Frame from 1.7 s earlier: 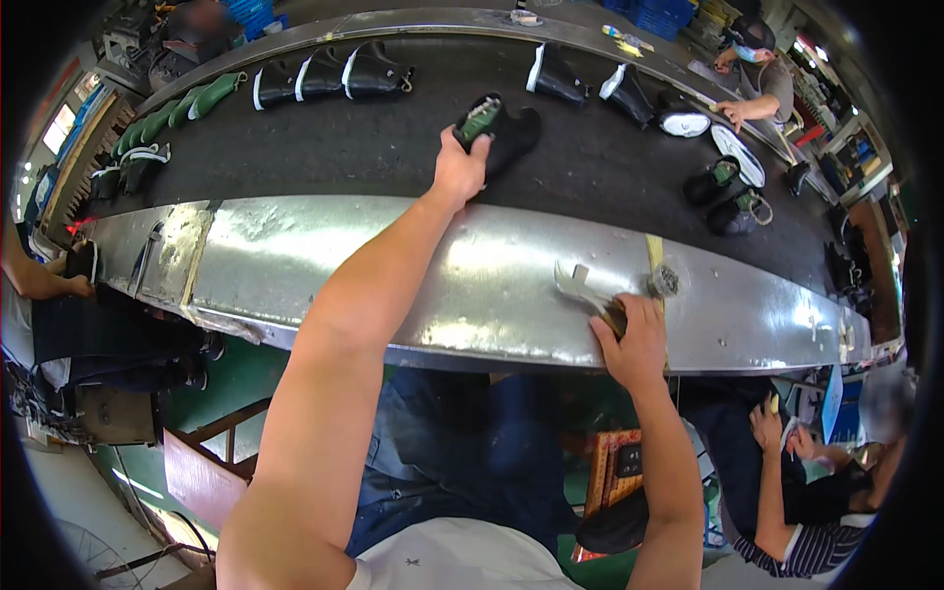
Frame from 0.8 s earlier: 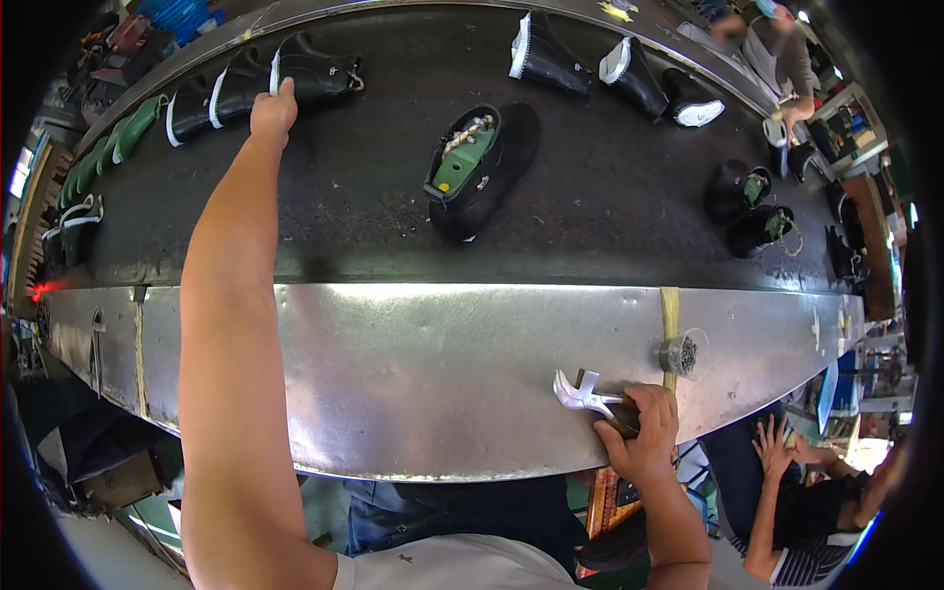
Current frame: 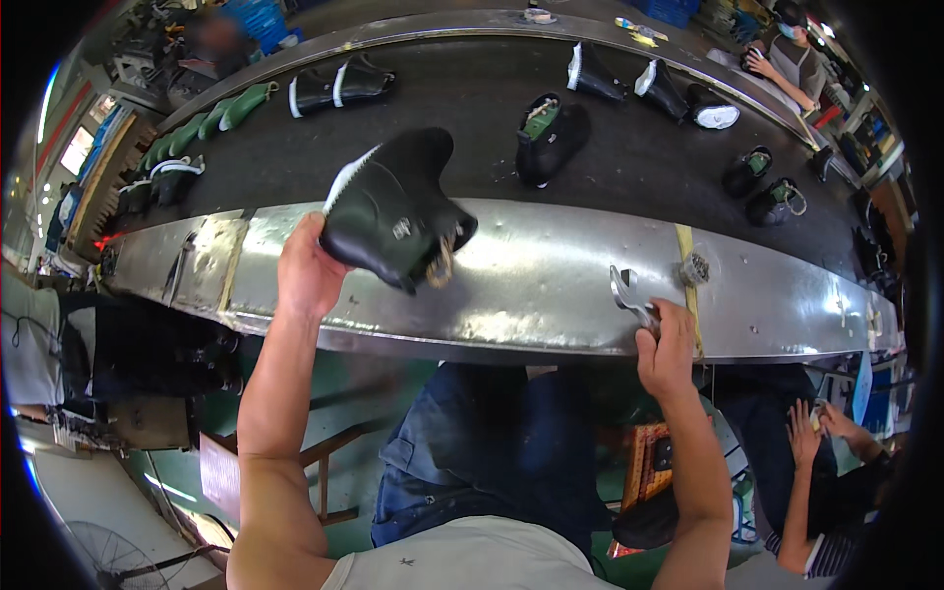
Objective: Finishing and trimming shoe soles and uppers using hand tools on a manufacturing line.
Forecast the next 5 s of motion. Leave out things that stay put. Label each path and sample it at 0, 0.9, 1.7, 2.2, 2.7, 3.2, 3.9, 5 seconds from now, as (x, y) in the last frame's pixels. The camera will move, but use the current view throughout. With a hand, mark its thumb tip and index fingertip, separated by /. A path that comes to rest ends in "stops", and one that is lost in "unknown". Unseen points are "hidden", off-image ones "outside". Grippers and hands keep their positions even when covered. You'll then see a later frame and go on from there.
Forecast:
black ankle boot on green last: (395, 211) (420, 512) (416, 509) (423, 494) (426, 493) (430, 496) (441, 502) (499, 475)
metal lasting pliers: (639, 307) (533, 415) (477, 452) (499, 431) (480, 476) (484, 469) (485, 429) (567, 475)
left hand: (312, 215)/(342, 206) (360, 419)/(393, 422) (437, 476)/(429, 430) (435, 455)/(434, 417) (436, 451)/(438, 420) (442, 457)/(440, 421) (461, 516)/(436, 457) (496, 492)/(475, 445)
right hand: (638, 332)/(653, 302) (570, 387)/(506, 427) (452, 509)/(474, 459) (489, 462)/(492, 451) (478, 502)/(480, 499) (490, 490)/(494, 474) (470, 457)/(474, 437) (558, 508)/(558, 488)

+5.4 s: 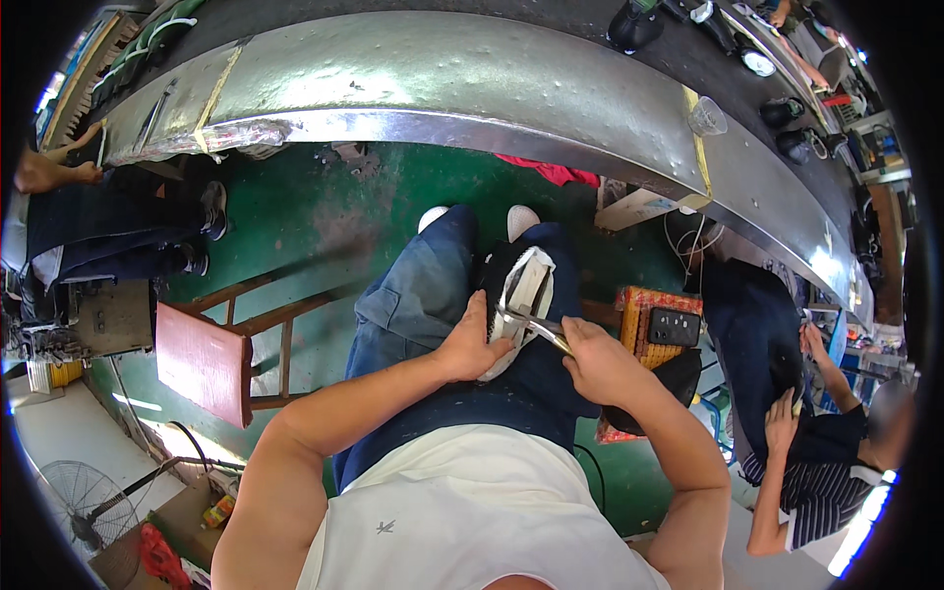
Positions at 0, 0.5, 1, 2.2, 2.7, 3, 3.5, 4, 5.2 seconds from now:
metal lasting pliers: (540, 327) (524, 332) (536, 295) (529, 278) (520, 320) (569, 320) (581, 336) (556, 340) (550, 328)
left hand: (507, 344)/(477, 290) (469, 279)/(482, 290) (490, 296)/(483, 278) (502, 323)/(513, 287) (492, 339)/(468, 288) (474, 347)/(466, 278) (540, 229)/(518, 239) (498, 291)/(509, 282) (503, 335)/(495, 280)
right hand: (564, 357)/(564, 323) (531, 355)/(539, 341) (557, 325)/(561, 298) (542, 302)/(549, 306) (531, 340)/(542, 345) (578, 333)/(560, 346) (571, 366)/(565, 354) (571, 375)/(572, 342) (571, 332)/(563, 315)

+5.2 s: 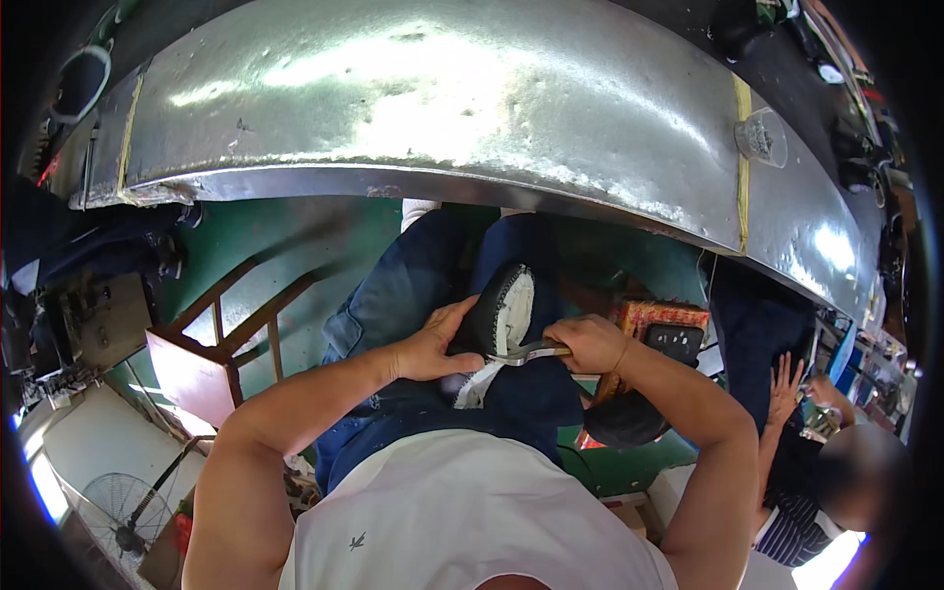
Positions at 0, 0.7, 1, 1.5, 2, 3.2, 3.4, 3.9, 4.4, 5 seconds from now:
black ankle boot on green last: (499, 324) (506, 336) (502, 338) (505, 333) (494, 335) (506, 332) (500, 332) (491, 307) (467, 113) outside
metal lasting pliers: (533, 353) (539, 352) (538, 355) (545, 319) (549, 376) (507, 395) (516, 379) (555, 365) (550, 365) (653, 114)
left hand: (477, 369)/(473, 296) (494, 352)/(485, 292) (491, 349)/(511, 308) (495, 348)/(504, 297) (498, 352)/(482, 280) (479, 374)/(464, 306) (480, 381)/(464, 303) (495, 381)/(472, 258) (359, 121)/(495, 125) (484, 62)/outside
right hand: (555, 358)/(548, 339) (540, 377)/(545, 363) (537, 372)/(539, 378) (553, 335)/(550, 350) (551, 402)/(557, 398) (520, 410)/(527, 401) (526, 401)/(536, 395) (567, 370)/(542, 373) (557, 368)/(546, 375) (655, 146)/(687, 121)

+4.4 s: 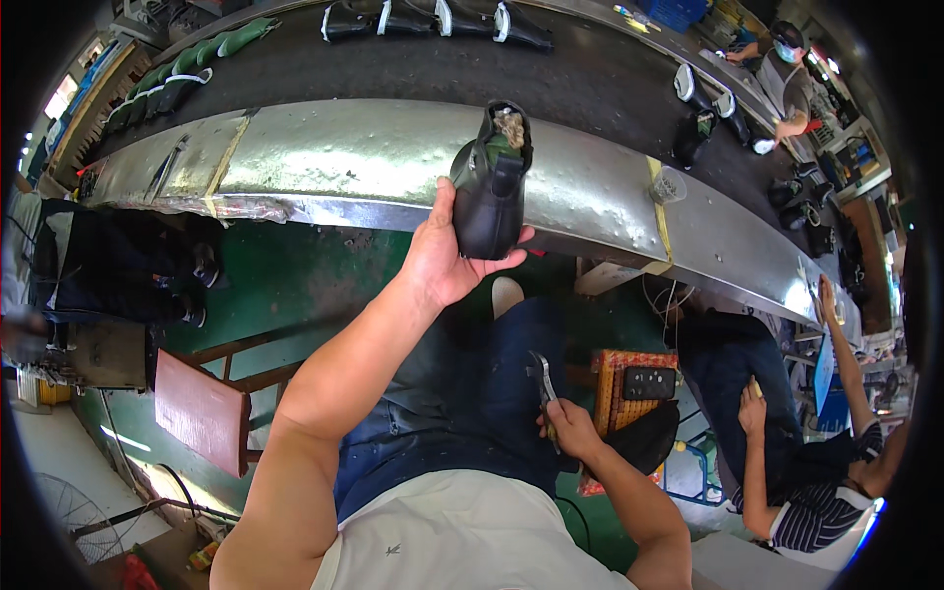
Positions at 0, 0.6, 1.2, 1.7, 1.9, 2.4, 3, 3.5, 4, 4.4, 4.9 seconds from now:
black ankle boot on green last: (491, 184) (495, 122) (502, 76) (550, 85) stops
metal lasting pliers: (546, 391) (586, 186) (581, 183) (588, 185) (583, 184) (583, 185) (586, 184) (590, 190) (628, 205) stops
left hand: (441, 178)/(505, 190) (495, 166)/(468, 115) (478, 100)/(454, 68) outside outside outside outside (469, 448)/(473, 439) (432, 488)/(439, 471) (437, 481)/(443, 471) (434, 481)/(432, 473)
right hand: (552, 400)/(543, 415) (595, 210)/(613, 190) (590, 207)/(608, 186) (595, 206)/(612, 189) (589, 204)/(605, 190) (587, 203)/(604, 188) (589, 202)/(605, 187) (589, 205)/(605, 191) (539, 396)/(545, 388) (539, 491)/(540, 486) (543, 490)/(545, 487)

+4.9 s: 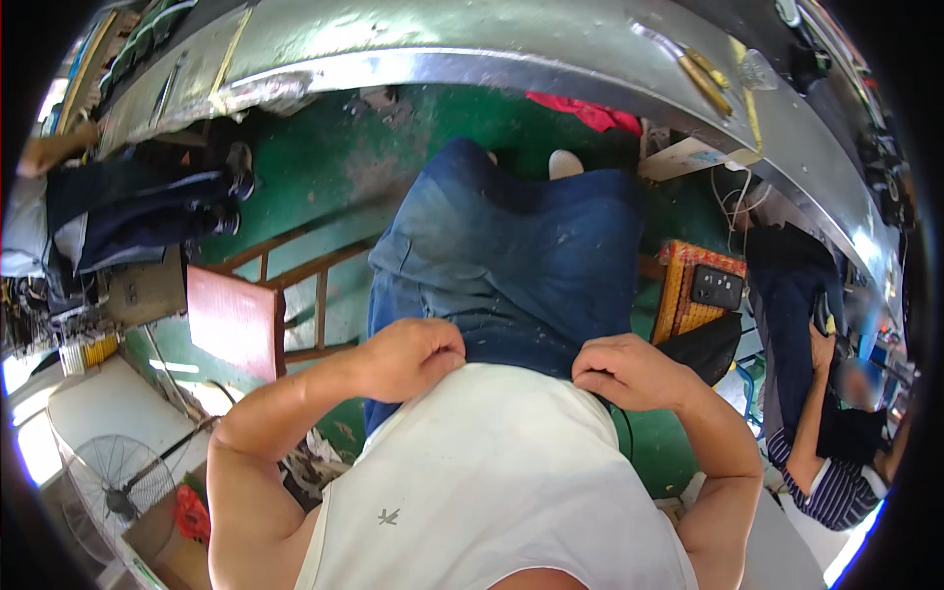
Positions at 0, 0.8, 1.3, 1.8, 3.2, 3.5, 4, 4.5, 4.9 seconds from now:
black ankle boot with white edging: outside outside outside outside outside outside (407, 9) stops
metal lasting pliers: (687, 63) (687, 63) (687, 63) (687, 63) (665, 55) (659, 59) (644, 45) (609, 103) (478, 62)
left hand: (456, 363)/(455, 355) (397, 229)/(385, 232) (386, 305)/(364, 293) (390, 271)/(373, 265) outside outside (329, 12)/(342, 29) outside outside
right hand: (581, 384)/(583, 381) (618, 307)/(630, 311) (629, 367)/(640, 368) (667, 214)/(675, 199) (680, 94)/(693, 68) (677, 108)/(691, 72) (661, 90)/(679, 54) (602, 149)/(597, 145) (504, 106)/(510, 91)

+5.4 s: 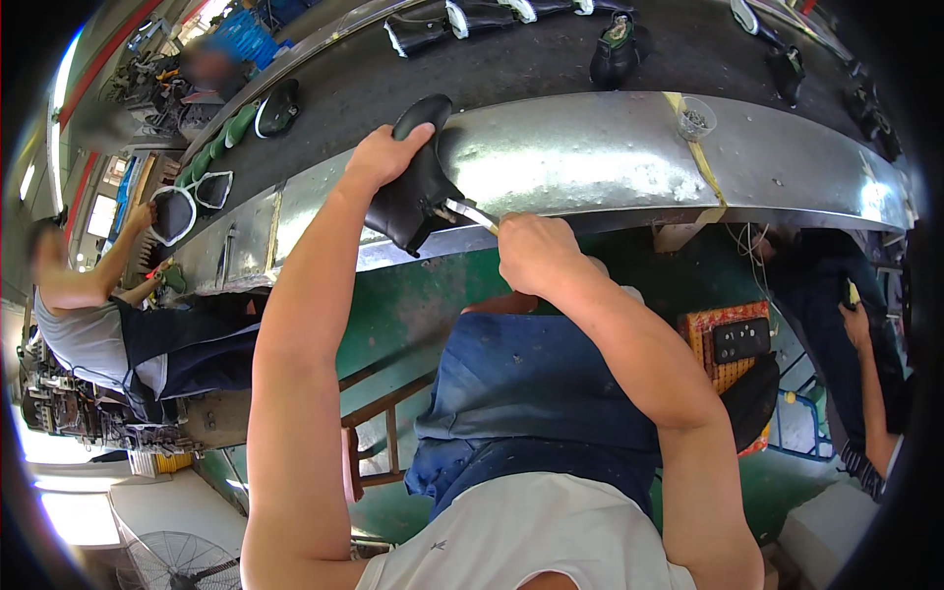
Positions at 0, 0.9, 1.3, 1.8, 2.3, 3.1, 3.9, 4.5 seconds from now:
black ankle boot with white edging: (413, 180) (409, 184) (466, 375) (442, 396) (434, 396) (458, 383) (465, 429) (482, 414)
metal lasting pliers: (476, 217) (569, 330) (549, 351) (527, 373) (551, 380) (533, 357) (594, 387) (498, 356)
left hand: (430, 123)/(395, 136) (441, 132)/(399, 129) (532, 414)/(571, 388) (477, 362)/(458, 306) (487, 357)/(479, 314) (483, 354)/(474, 319) (510, 405)/(497, 346) (526, 422)/(513, 346)
right hand: (515, 252)/(520, 249) (570, 359)/(571, 361) (579, 320)/(545, 327) (509, 405)/(518, 362) (565, 417)/(560, 395) (537, 370)/(536, 355) (602, 423)/(588, 407) (546, 422)/(528, 343)

